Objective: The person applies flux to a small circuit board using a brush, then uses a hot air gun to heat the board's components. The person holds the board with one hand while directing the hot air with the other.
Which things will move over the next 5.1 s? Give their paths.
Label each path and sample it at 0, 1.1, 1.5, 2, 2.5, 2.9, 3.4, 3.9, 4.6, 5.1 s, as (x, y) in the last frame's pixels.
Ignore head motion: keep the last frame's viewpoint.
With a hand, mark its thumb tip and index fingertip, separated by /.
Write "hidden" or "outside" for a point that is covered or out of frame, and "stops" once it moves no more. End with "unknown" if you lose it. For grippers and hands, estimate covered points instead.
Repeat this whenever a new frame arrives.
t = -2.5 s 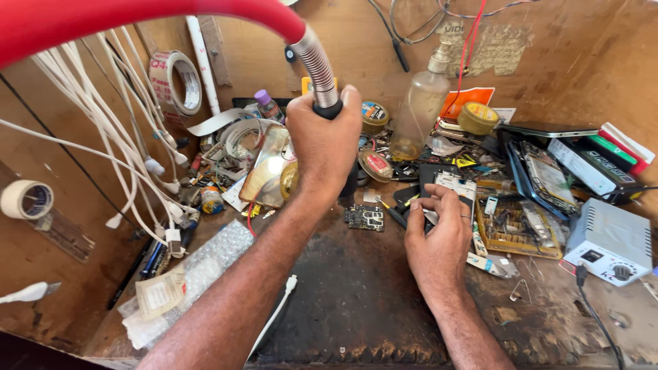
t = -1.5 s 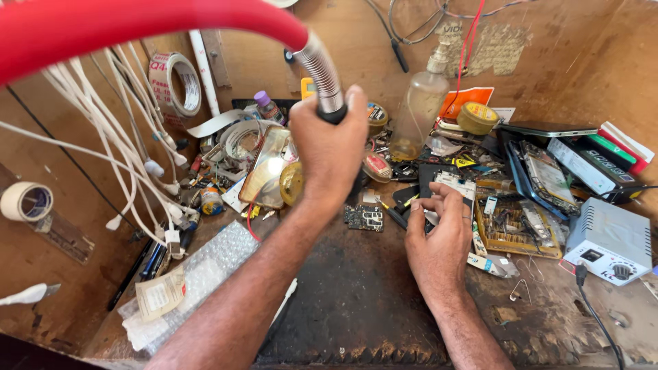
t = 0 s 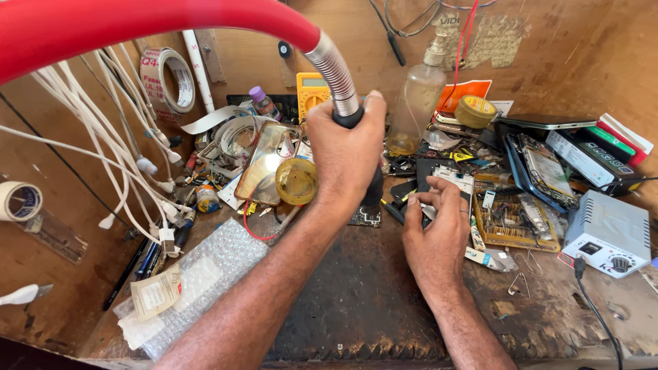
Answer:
hot air gun with red hose: (349, 117) (342, 114) (323, 112) (336, 118) (321, 113) (321, 118) (329, 118) (350, 131) (406, 159) (392, 118)
left hand: (372, 92)/(375, 128) (365, 89)/(367, 125) (352, 90)/(352, 126) (356, 93)/(357, 127) (348, 91)/(350, 125) (349, 96)/(347, 132) (357, 92)/(351, 130) (391, 90)/(375, 130) (363, 306)/(310, 221) (276, 317)/(271, 316)
right hand: (414, 201)/(431, 184) (418, 202)/(436, 183) (419, 201)/(435, 183) (415, 202)/(431, 185) (416, 202)/(431, 185) (416, 202)/(432, 184) (416, 202)/(432, 184) (407, 208)/(420, 192) (426, 133)/(403, 151) (407, 91)/(392, 109)

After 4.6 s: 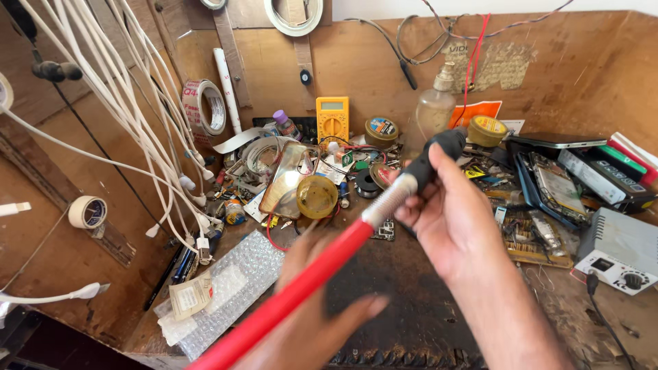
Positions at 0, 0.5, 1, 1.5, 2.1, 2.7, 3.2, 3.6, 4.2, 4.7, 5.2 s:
hot air gun with red hose: (419, 173) (406, 135) (409, 117) (411, 129) (412, 137) (413, 154) (420, 165) (380, 160) (332, 132) (346, 136) (341, 139)
white USB cable: (305, 311) (307, 314) (251, 225) (237, 261) (222, 238) stops
left hand: (379, 306)/(331, 227) (298, 315)/(294, 315) (245, 86)/(243, 69) (234, 173)/(238, 169) (292, 168)/(286, 148) (416, 175)/(406, 132) (416, 181)/(414, 148) (421, 164)/(405, 129) (365, 120)/(367, 149) (378, 124)/(375, 158) (373, 132)/(370, 165)
right hand: (438, 149)/(417, 166) (421, 111)/(407, 127) (423, 94)/(413, 110) (426, 108)/(416, 123) (426, 118)/(413, 133) (435, 130)/(421, 136) (422, 181)/(432, 146) (410, 173)/(410, 137) (443, 204)/(447, 196) (389, 239)/(398, 205) (408, 219)/(417, 189)

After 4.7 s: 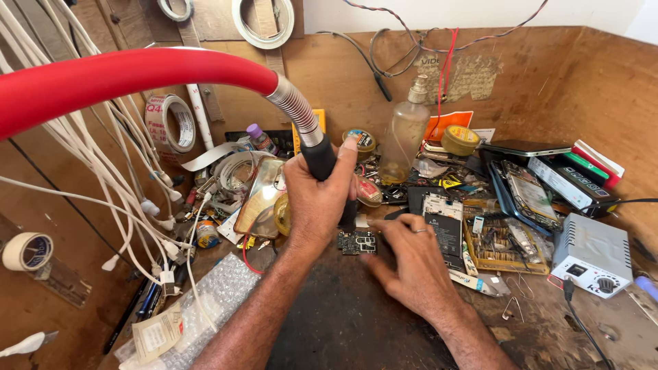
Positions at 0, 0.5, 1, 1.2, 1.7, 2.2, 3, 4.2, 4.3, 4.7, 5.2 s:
hot air gun with red hose: (319, 156) (313, 160) (319, 170) (319, 153) (315, 156) (333, 159) (325, 155) (335, 162) (336, 158) (332, 158) (347, 162)
left hand: (352, 143)/(350, 178) (346, 151)/(345, 185) (353, 156)/(355, 185) (350, 147)/(352, 172) (349, 147)/(349, 174) (352, 149)/(351, 176) (354, 149)/(354, 171) (360, 152)/(359, 173) (361, 151)/(360, 173) (365, 150)/(364, 175) (374, 155)/(372, 177)
right hand: (369, 258)/(377, 222) (387, 236)/(394, 205) (398, 224)/(412, 207) (399, 224)/(413, 208) (399, 224)/(414, 208) (400, 224)/(415, 210) (401, 222)/(417, 209) stops

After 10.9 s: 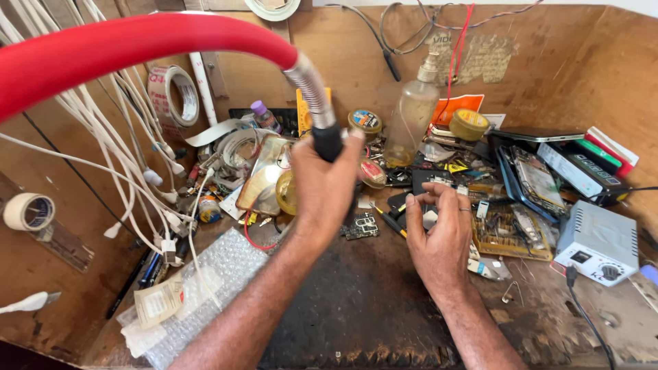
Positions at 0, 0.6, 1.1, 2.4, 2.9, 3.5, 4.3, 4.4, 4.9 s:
hot air gun with red hose: (327, 142) (313, 138) (315, 141) (322, 134) (327, 141) (332, 142) (320, 141) (321, 136) (329, 142)
left hand: (362, 129)/(360, 153) (344, 126)/(345, 149) (350, 132)/(352, 153) (355, 125)/(356, 149) (352, 129)/(351, 153) (354, 128)/(354, 153) (348, 127)/(351, 145) (349, 128)/(350, 151) (355, 129)/(355, 148)
right hand: (410, 198)/(426, 188) (373, 239)/(370, 201) (380, 221)/(388, 191) (398, 207)/(412, 189) stops

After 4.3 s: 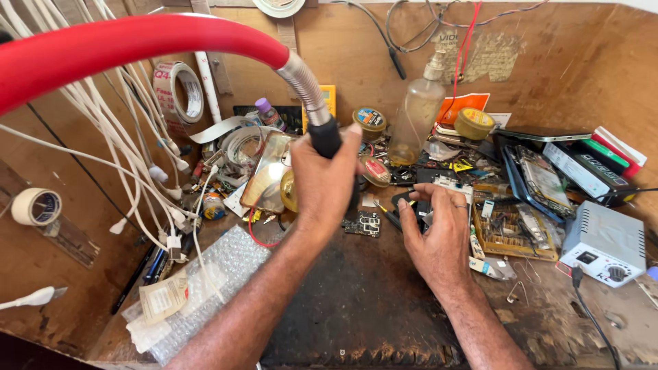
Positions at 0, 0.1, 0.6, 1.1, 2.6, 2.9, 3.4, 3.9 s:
hot air gun with red hose: (325, 138) (325, 133) (334, 139) (332, 133) (335, 135) (336, 136) (341, 131) (342, 134)
left hand: (353, 125)/(356, 143) (354, 125)/(355, 149) (360, 126)/(359, 145) (368, 124)/(364, 148) (369, 123)/(368, 151) (371, 123)/(369, 148) stops

